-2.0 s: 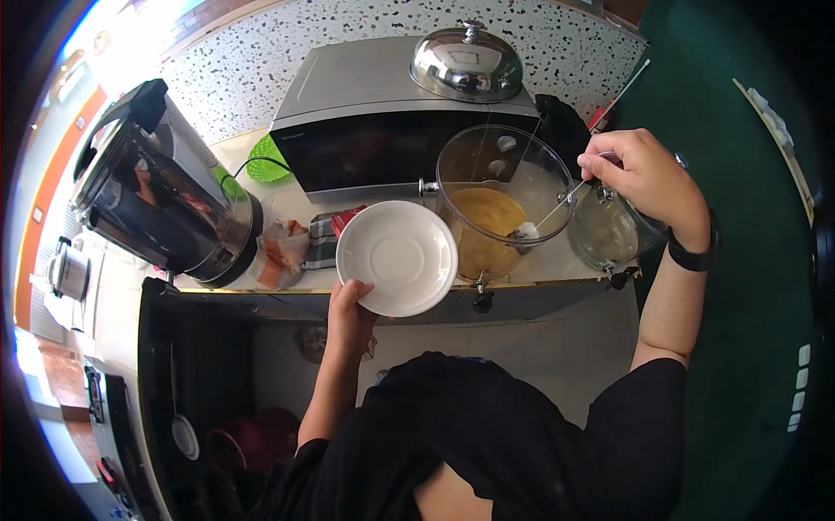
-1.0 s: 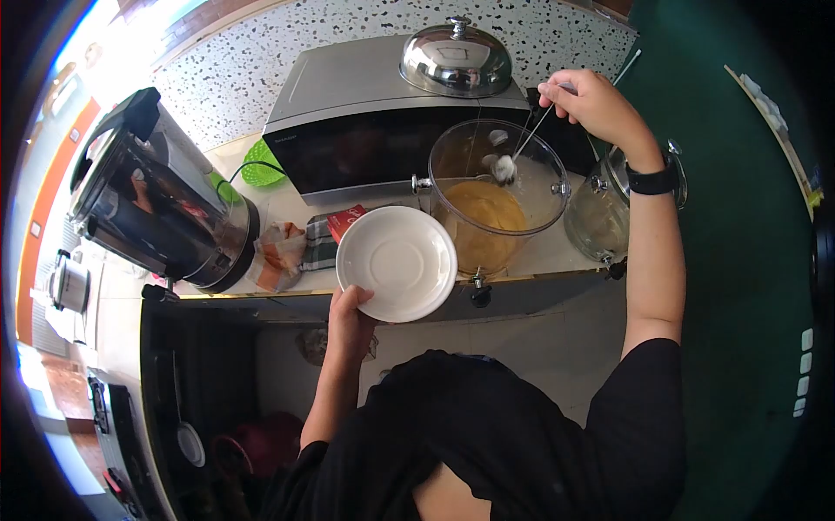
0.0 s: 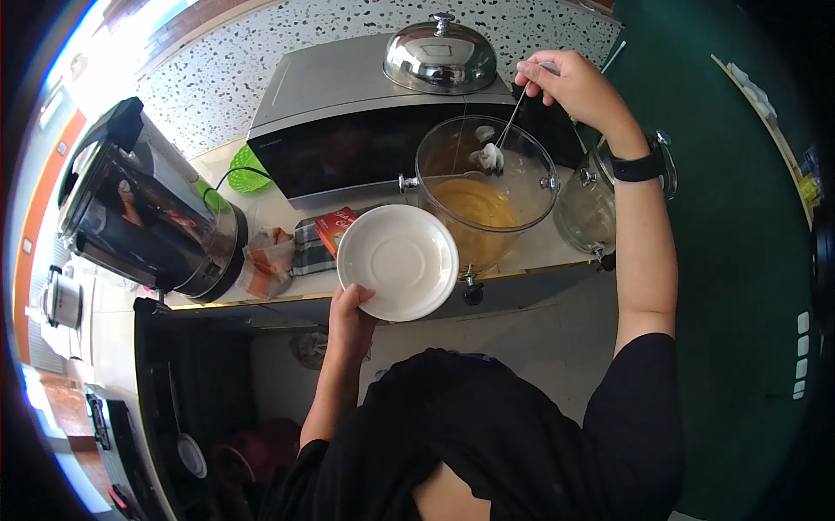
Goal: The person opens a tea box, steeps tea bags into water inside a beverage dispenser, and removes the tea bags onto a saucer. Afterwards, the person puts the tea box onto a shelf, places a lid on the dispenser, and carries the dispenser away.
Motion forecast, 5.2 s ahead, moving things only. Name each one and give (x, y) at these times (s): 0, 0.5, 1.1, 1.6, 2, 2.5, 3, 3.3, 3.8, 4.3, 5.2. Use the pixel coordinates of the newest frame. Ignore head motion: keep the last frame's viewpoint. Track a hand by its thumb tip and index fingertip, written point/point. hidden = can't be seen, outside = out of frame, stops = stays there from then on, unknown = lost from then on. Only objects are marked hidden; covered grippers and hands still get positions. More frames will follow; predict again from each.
white saucer: (398, 263) (401, 258) (409, 253) (418, 226) (435, 212) (408, 203) (356, 210) (371, 267) (390, 305) (398, 275) (373, 225)
bunch of tea bags: (491, 159) (494, 232) (499, 189) (524, 202) (502, 130) (393, 206) (355, 207) (375, 269) (394, 309) (400, 277) (369, 228)
red tea box: (334, 229) (334, 229) (334, 229) (334, 229) (334, 229) (334, 229) (334, 229) (334, 229) (334, 229) (338, 237) (289, 251)
left hand: (364, 292)/(377, 267) (367, 287)/(377, 258) (372, 267)/(389, 249) (375, 226)/(400, 220) (393, 208)/(414, 206) (354, 205)/(392, 194) (300, 227)/(335, 205) (333, 285)/(352, 269) (357, 313)/(373, 308) (348, 235)/(321, 237) (309, 262)/(292, 270)
right hand: (518, 68)/(523, 85) (534, 133)/(549, 152) (539, 117)/(548, 136) (563, 75)/(569, 97) outside (483, 98)/(482, 124) (437, 240)/(430, 238) (419, 270)/(402, 278) (421, 304)/(416, 307) (425, 288)/(419, 290) (379, 241)/(394, 234)

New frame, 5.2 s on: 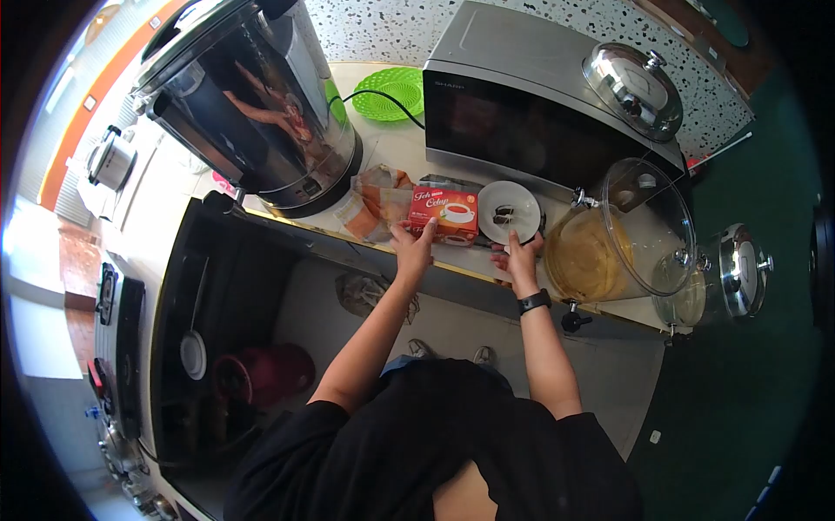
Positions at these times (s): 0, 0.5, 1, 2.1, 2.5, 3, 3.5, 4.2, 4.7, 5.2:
red tea box: (444, 214) (435, 215) (427, 209) (427, 206) (442, 203) (619, 412) (711, 511) hidden hidden hidden
left hand: (431, 223)/(405, 223) (425, 223)/(419, 188) (428, 211)/(428, 196) (424, 234)/(426, 212) (410, 216)/(409, 200) (503, 338)/(510, 322) (690, 452)/(689, 445) (664, 413)/(657, 410) (671, 387)/(660, 385) (677, 411)/(665, 412)
right hand: (510, 233)/(523, 230) (487, 225)/(499, 205) (454, 214)/(456, 204) (452, 242)/(452, 221) (450, 243)/(457, 195) (540, 393)/(574, 355) (672, 494)/(696, 485) unknown

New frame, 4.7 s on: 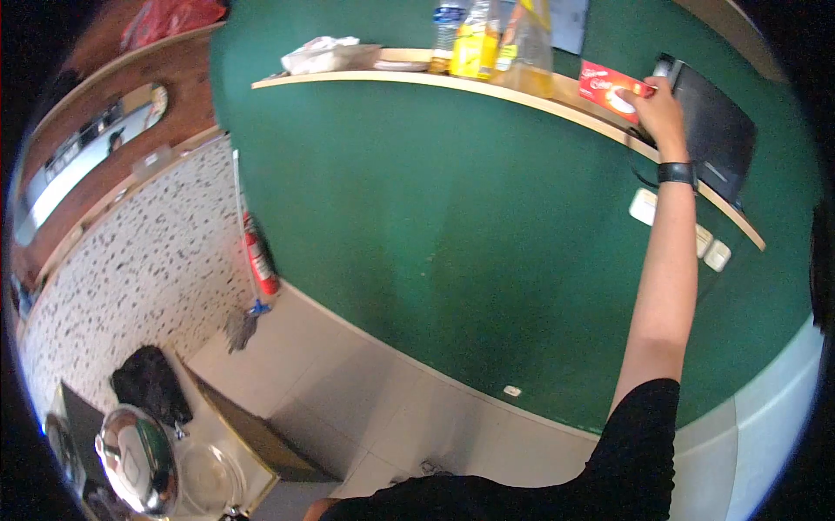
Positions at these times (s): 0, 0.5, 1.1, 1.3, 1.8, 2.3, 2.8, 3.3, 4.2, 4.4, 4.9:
red tea box: (614, 92) (596, 103) hidden hidden hidden hidden hidden hidden hidden hidden hidden
left hand: (353, 491)/(352, 495) (397, 485)/(399, 491) outside outside outside outside unknown
right hand: (621, 90)/(649, 82) (617, 90)/(633, 81) (443, 389)/(439, 383) (436, 443)/(432, 439) (396, 483)/(395, 482) outside outside/(346, 520) outside outside outside outside

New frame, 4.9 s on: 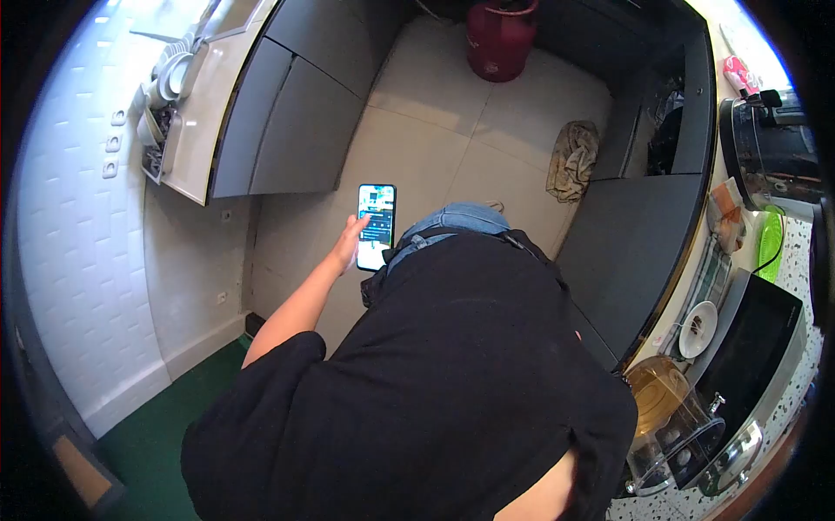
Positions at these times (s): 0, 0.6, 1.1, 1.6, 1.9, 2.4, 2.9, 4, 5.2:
blue smartphone: (376, 227) (372, 212) (353, 250) (352, 238) (351, 229) (349, 212) (297, 288) (196, 156) hidden
left hand: (366, 215)/(371, 219) (388, 208)/(369, 205) (372, 225)/(369, 246) (419, 183)/(412, 207) (442, 166)/(433, 190) (377, 205)/(367, 237) (320, 278)/(323, 297) (205, 163)/(194, 137) (360, 114)/(371, 111)
right hand: (561, 333)/(561, 327) (554, 331)/(554, 326) (551, 330)/(551, 325) (543, 336)/(546, 332) (528, 344)/(531, 342) (538, 333)/(540, 327) (543, 342)/(545, 337) (422, 247)/(428, 243) (452, 319)/(462, 316)

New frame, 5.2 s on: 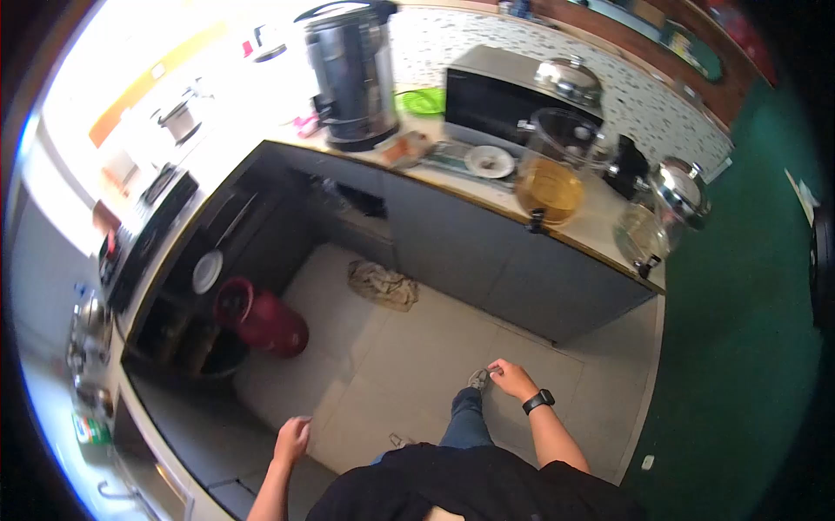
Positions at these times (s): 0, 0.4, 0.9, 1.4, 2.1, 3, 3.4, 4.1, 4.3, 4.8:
domed steel lid: (569, 82) (569, 82) (569, 82) (574, 89) (581, 126) (578, 131) (569, 142) (569, 144) (568, 144) (571, 137)
left hand: (306, 426)/(307, 419) (503, 255)/(504, 251) (574, 77)/(567, 66) (581, 67)/(580, 59) (598, 99)/(598, 91) (595, 103)/(593, 87) (535, 100)/(536, 109) (539, 102)/(539, 113) (536, 102)/(539, 114) (531, 110)/(536, 114)
right hand: (492, 374)/(491, 367) (584, 320)/(583, 315) (604, 231)/(603, 224) (602, 244)/(603, 240) (623, 177)/(627, 170) (623, 160)/(625, 158) (624, 137)/(617, 137) (621, 135)/(616, 138) (618, 135)/(617, 137) (581, 93)/(586, 94)

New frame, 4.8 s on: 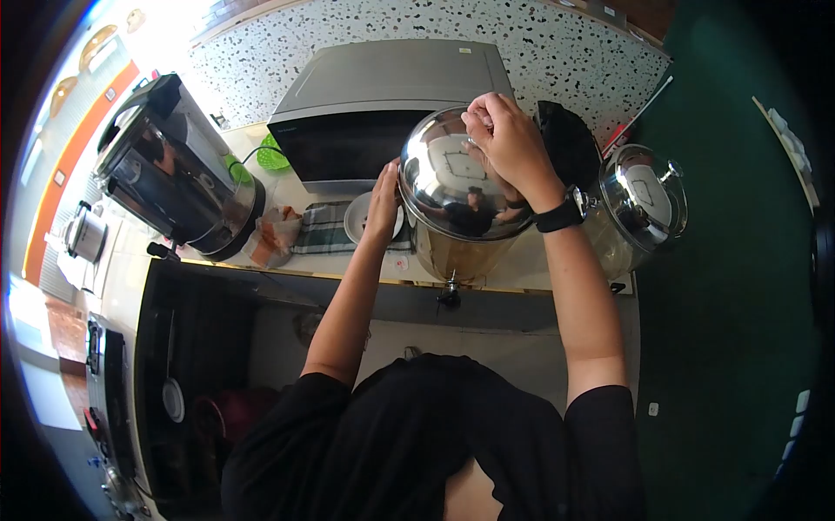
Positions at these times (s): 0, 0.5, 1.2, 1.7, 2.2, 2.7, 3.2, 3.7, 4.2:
domed steel lid: (470, 173) (473, 171) (475, 172) (476, 177) (469, 191) (468, 205) (511, 271) (630, 416) (693, 449)
clear beverage dispenser with tea: (461, 242) (461, 242) (461, 242) (461, 241) (458, 238) (454, 252) (526, 345) (591, 435) (652, 458)
left hand: (392, 163)/(406, 156) (389, 168)/(403, 158) (390, 173)/(406, 186) (396, 165)/(405, 185) (421, 240)/(411, 211) (412, 244)/(413, 222) (427, 266)/(440, 253) (558, 379)/(575, 378) (650, 397)/(659, 413)
right hand: (467, 116)/(478, 111) (469, 120)/(477, 110) (570, 189)/(562, 188) (543, 191)/(536, 189) (540, 213)/(521, 199) (537, 229)/(530, 212) (577, 304)/(575, 280) (637, 469)/(650, 450) (675, 481)/(684, 467)

